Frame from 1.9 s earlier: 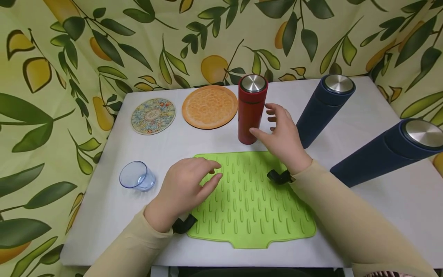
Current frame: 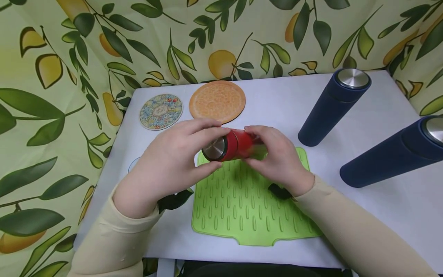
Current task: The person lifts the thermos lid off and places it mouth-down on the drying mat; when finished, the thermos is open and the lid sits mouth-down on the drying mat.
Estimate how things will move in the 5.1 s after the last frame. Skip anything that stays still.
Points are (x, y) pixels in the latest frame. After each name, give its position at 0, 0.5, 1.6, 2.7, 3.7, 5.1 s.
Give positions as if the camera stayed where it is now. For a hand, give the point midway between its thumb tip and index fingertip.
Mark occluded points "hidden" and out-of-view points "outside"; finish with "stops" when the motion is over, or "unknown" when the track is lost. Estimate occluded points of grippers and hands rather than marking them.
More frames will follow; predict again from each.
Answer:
red thermos body: (245, 144) (247, 143) (246, 147) (247, 146) (246, 145) (252, 108)
red thermos lid with steel top: (220, 146) (225, 141) (219, 146) (216, 148) (212, 147) (212, 161)
left hand: (226, 146) (223, 150) (216, 152) (216, 147) (215, 148) (218, 162)
right hand: (248, 144) (251, 142) (252, 147) (253, 146) (254, 145) (263, 108)

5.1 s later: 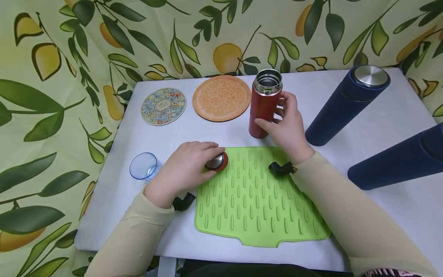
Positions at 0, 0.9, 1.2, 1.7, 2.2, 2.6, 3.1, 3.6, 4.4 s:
red thermos body: (263, 106) (267, 107) (274, 107) stops
red thermos lid with steel top: (217, 161) (219, 163) (227, 168) stops
navy thermos body: (338, 113) (338, 113) (338, 113) (338, 113) (339, 112) (325, 120) (298, 140) (289, 152) (279, 154)
navy thermos lid with steel top: (368, 80) (368, 80) (368, 80) (368, 80) (363, 79) (330, 91) (279, 127) (264, 154) (241, 161)
left hand: (222, 161) (220, 161) (223, 157) (229, 158) (230, 155) (236, 154) (258, 145) (265, 156) (250, 161)
right hand: (270, 105) (275, 110) (297, 119) (360, 111) (348, 108) (331, 115) (297, 137) (285, 156) (277, 161)

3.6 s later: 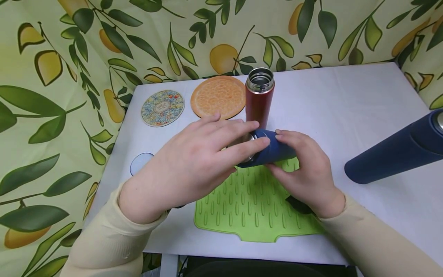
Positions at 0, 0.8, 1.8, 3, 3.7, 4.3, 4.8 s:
navy thermos body: (280, 148) (271, 149) (274, 148) (275, 150) (275, 149) (274, 151) (287, 138)
navy thermos lid with steel top: (255, 149) (234, 157) (236, 155) (236, 154) (236, 153) (233, 157) (232, 161)
left hand: (254, 151) (242, 157) (239, 159) (239, 161) (237, 165) (235, 162) (233, 165)
right hand: (277, 151) (270, 157) (273, 156) (274, 155) (276, 154) (274, 156) (294, 141)

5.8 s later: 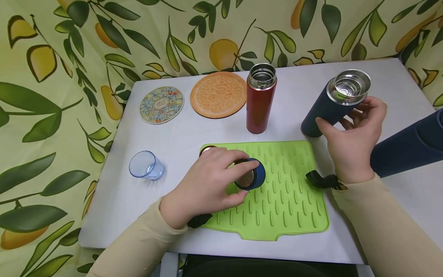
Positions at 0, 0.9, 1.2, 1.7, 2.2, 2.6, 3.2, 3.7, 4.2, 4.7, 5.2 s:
navy thermos lid with steel top: (249, 174) (250, 179) (250, 180) (249, 184) (252, 189) stops
navy thermos body: (397, 148) (397, 148) (397, 148) (397, 148) (397, 148) (397, 148) (395, 153) (379, 153) (316, 174) (303, 179) (302, 177)
navy thermos lid with steel top: (435, 129) (435, 129) (435, 129) (435, 129) (435, 129) (435, 129) outside (421, 130) (317, 149) (279, 165) (276, 176)
left hand: (253, 178) (251, 182) (251, 183) (251, 184) (254, 184) (258, 182) (259, 180) (260, 174) (273, 169) (284, 174) (277, 182)
right hand: (342, 107) (342, 101) (342, 101) (343, 108) (346, 140) (393, 160) (417, 153) (390, 154) (328, 166) (297, 172) (294, 178)

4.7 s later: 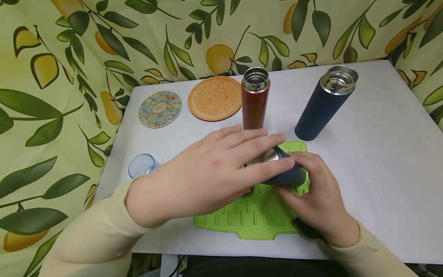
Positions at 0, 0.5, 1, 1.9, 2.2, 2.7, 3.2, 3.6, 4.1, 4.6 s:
navy thermos body: (292, 175) (291, 173) (287, 174) (288, 170) (290, 168) (291, 168) (290, 167) (290, 168) (296, 165) hidden
navy thermos lid with steel top: (271, 162) (268, 173) (252, 176) (250, 174) (254, 170) (255, 170) (258, 168) (254, 171) (250, 170) (263, 184)
left hand: (276, 171) (269, 178) (263, 175) (256, 177) (261, 182) (258, 173) (258, 171) (256, 173) (252, 173) (265, 185)
right hand: (289, 170) (287, 176) (286, 178) (288, 179) (292, 174) (293, 175) (294, 173) (292, 176) (304, 170) unknown

